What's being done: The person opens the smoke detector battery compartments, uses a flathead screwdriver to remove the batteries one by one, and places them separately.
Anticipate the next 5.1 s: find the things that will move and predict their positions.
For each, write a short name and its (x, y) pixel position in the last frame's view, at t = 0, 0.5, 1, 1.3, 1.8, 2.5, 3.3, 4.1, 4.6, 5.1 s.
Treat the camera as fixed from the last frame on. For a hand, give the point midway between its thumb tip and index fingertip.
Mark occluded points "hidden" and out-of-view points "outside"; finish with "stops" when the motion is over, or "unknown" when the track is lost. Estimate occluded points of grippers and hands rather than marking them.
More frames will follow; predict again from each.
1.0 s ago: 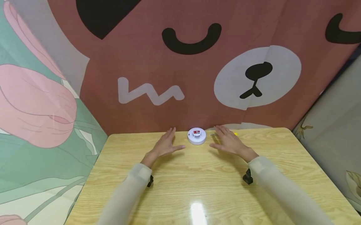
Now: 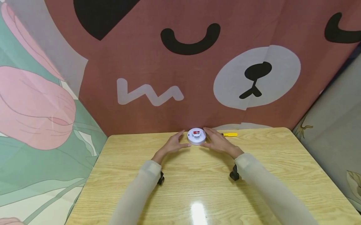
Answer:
round white smoke detector: (196, 136) (196, 136) (196, 135) (195, 136) (195, 138) (195, 143) (195, 148) (195, 147) (196, 149) (196, 150)
left hand: (189, 137) (193, 137) (193, 136) (194, 137) (193, 138) (193, 144) (194, 149) (193, 148) (194, 148) (193, 146)
right hand: (204, 136) (201, 136) (201, 136) (200, 137) (199, 138) (200, 145) (200, 150) (201, 147) stops

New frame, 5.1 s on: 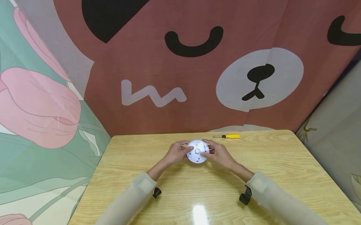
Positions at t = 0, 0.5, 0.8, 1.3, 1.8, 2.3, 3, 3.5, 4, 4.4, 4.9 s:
left hand: (195, 147) (195, 146) (196, 147) (196, 149) (197, 150) (197, 152) (196, 153) (197, 152) (197, 152) (196, 155) (195, 156)
right hand: (203, 147) (202, 151) (202, 152) (202, 154) (203, 155) (203, 155) (203, 154) (203, 153) (204, 153) (204, 153) (205, 150)

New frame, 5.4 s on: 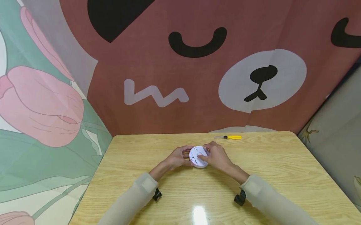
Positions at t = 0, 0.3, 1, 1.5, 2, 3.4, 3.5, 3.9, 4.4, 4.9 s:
white mounting plate cover: (199, 155) (200, 155) (200, 155) (199, 155) (198, 154) (223, 150) (226, 150) (236, 151) (245, 150) (252, 150)
right hand: (202, 153) (200, 157) (200, 157) (201, 158) (200, 156) (226, 151) (228, 151) (236, 152) (247, 151) (253, 152)

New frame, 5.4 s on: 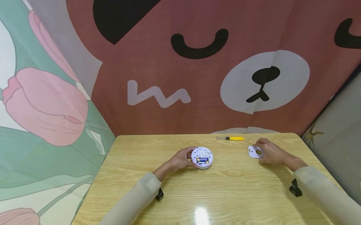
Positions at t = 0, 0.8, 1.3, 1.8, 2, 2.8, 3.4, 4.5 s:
right hand: (258, 153) (254, 147) (248, 144) (239, 142) (237, 141) (230, 140) (228, 139) (231, 139)

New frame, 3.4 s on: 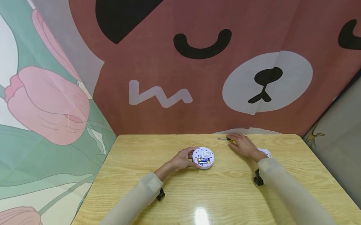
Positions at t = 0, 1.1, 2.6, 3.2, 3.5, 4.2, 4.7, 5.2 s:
yellow-handled flathead screwdriver: (230, 139) (229, 139) (230, 144) (223, 151) (219, 155) (214, 157) stops
right hand: (230, 140) (232, 139) (231, 146) (224, 152) (222, 155) stops

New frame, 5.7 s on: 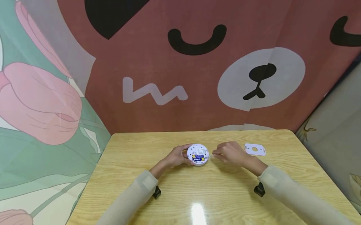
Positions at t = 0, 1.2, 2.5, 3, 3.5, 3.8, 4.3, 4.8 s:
yellow-handled flathead screwdriver: (214, 156) (216, 156) (229, 148) (230, 148) (229, 145) (227, 143) (220, 141) (213, 143)
right hand: (216, 157) (215, 158) (228, 151) (230, 150) (231, 146) (228, 144) (221, 143) (216, 143)

